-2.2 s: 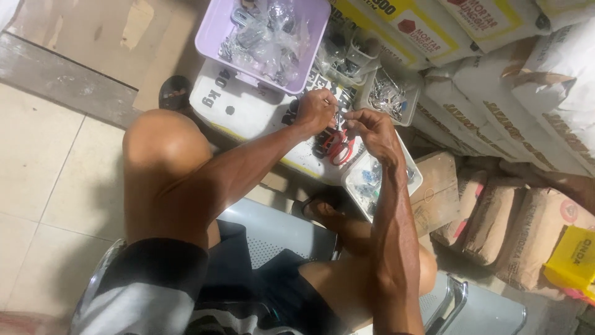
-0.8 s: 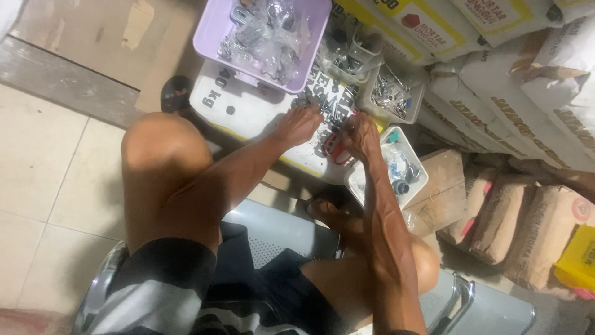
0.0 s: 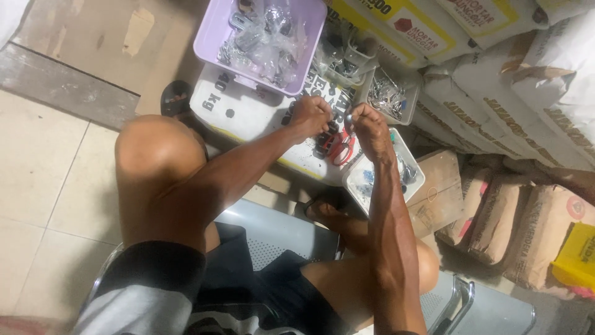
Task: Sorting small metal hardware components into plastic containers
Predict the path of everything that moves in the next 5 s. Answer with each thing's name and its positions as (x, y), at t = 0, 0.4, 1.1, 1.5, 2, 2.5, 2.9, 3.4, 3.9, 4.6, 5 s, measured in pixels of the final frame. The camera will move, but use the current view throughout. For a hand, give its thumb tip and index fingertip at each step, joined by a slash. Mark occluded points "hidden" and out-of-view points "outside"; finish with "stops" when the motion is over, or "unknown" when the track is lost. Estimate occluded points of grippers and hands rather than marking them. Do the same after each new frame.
small metal screw: hidden hidden hidden hidden hidden (349, 119) (338, 127) (334, 124) (345, 114) hidden hidden
left hand: (330, 116)/(330, 112) (332, 115)/(333, 112) (340, 116)/(343, 112) (321, 109)/(318, 114) (310, 122)/(307, 129) (311, 116)/(310, 116) (320, 110)/(326, 113) (327, 112)/(332, 115) (340, 106)/(346, 107) (306, 117)/(309, 118) (310, 111)/(311, 111)
right hand: (351, 117)/(349, 117) (347, 118)/(345, 117) (349, 118)/(349, 110) (347, 126)/(345, 126) (338, 142)/(339, 130) (344, 124)/(344, 121) (337, 129)/(337, 125) (336, 128)/(336, 125) (346, 115)/(349, 109) (336, 143)/(339, 127) (320, 126)/(325, 124)

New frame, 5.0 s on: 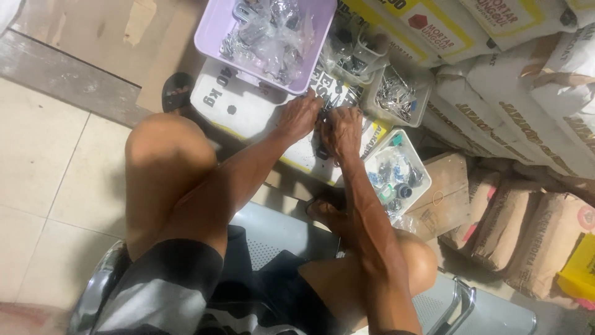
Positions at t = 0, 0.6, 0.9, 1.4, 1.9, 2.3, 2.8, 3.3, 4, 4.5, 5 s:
small metal screw: hidden hidden hidden hidden hidden hidden (350, 119) (393, 116) (370, 107) (363, 105) (367, 104)
left hand: (316, 108)/(317, 108) (326, 109)/(328, 109) (327, 107)/(332, 105) (330, 107)/(335, 105) (333, 110)/(333, 113) (320, 116)/(322, 118) (322, 111)/(325, 111) (345, 111)/(347, 109) (351, 90)/(353, 81) (354, 93)/(363, 92) (354, 91)/(357, 84)
right hand: (326, 124)/(331, 122) (345, 124)/(346, 113) (343, 122)/(343, 112) (345, 120)/(344, 112) (350, 119)/(351, 118) (347, 133)/(348, 124) (350, 122)/(352, 123) (400, 120)/(399, 113) (374, 113)/(375, 105) (369, 110)/(368, 106) (375, 107)/(373, 102)

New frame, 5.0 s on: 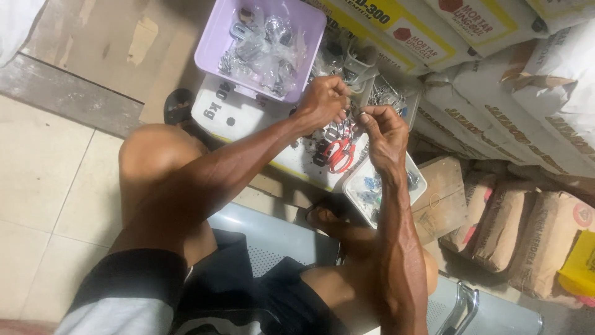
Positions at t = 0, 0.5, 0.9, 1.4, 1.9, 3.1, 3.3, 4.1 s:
small metal screw: hidden hidden hidden hidden hidden (329, 111) (336, 112) (343, 112)
left hand: (345, 100)/(347, 94) (351, 105)/(358, 107) (314, 124)/(316, 119) (309, 144)/(308, 141) (305, 138)/(305, 135) (324, 113)/(321, 113) (327, 110)/(333, 109) (337, 118)/(340, 121)
right hand: (364, 115)/(362, 110) (361, 108)/(365, 97) (345, 134)/(347, 133) (331, 121)/(338, 99) (340, 111)/(339, 118) (326, 117)/(327, 120) (339, 115)/(337, 118) (341, 121)/(341, 116)

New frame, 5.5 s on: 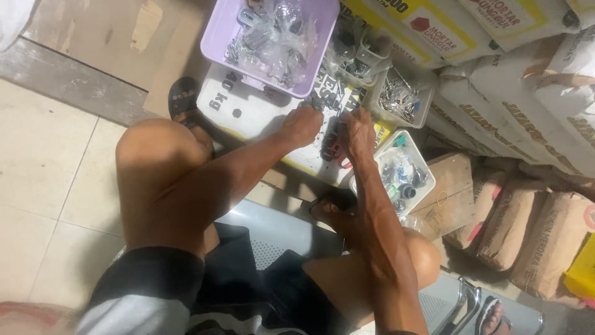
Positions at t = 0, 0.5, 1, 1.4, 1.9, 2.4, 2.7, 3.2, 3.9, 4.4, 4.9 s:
small metal screw: hidden hidden (351, 120) (333, 127) (335, 128) (346, 114) hidden hidden hidden hidden hidden
left hand: (314, 125)/(312, 131) (324, 120)/(320, 124) (318, 120)/(319, 118) (320, 115)/(323, 117) (325, 115)/(327, 117) (337, 113)/(342, 113) (322, 125)/(323, 126) (319, 132)/(322, 132) (326, 110)/(321, 117) (334, 116)/(334, 120) (326, 116)/(329, 114)
right hand: (342, 126)/(340, 123) (344, 122)/(348, 121) (349, 126)/(348, 120) (335, 131)/(334, 127) (336, 131)/(334, 128) (342, 119)/(347, 111) (351, 134)/(357, 126) (334, 126)/(332, 126) (335, 133)/(333, 128) (335, 128)/(334, 123) (358, 124)/(360, 124)

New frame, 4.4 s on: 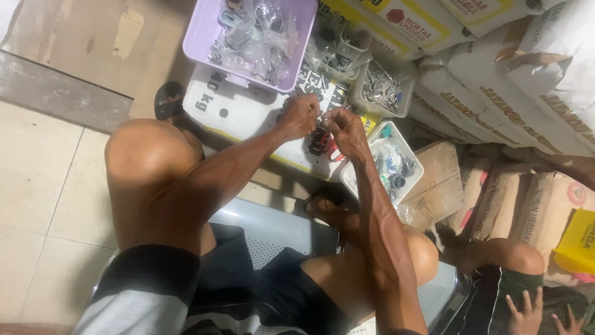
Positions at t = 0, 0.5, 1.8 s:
left hand: (320, 111)/(320, 115) (312, 113)/(315, 111) (315, 99)/(317, 101)
right hand: (321, 122)/(320, 117) (344, 118)/(346, 118) (340, 106)/(337, 113)

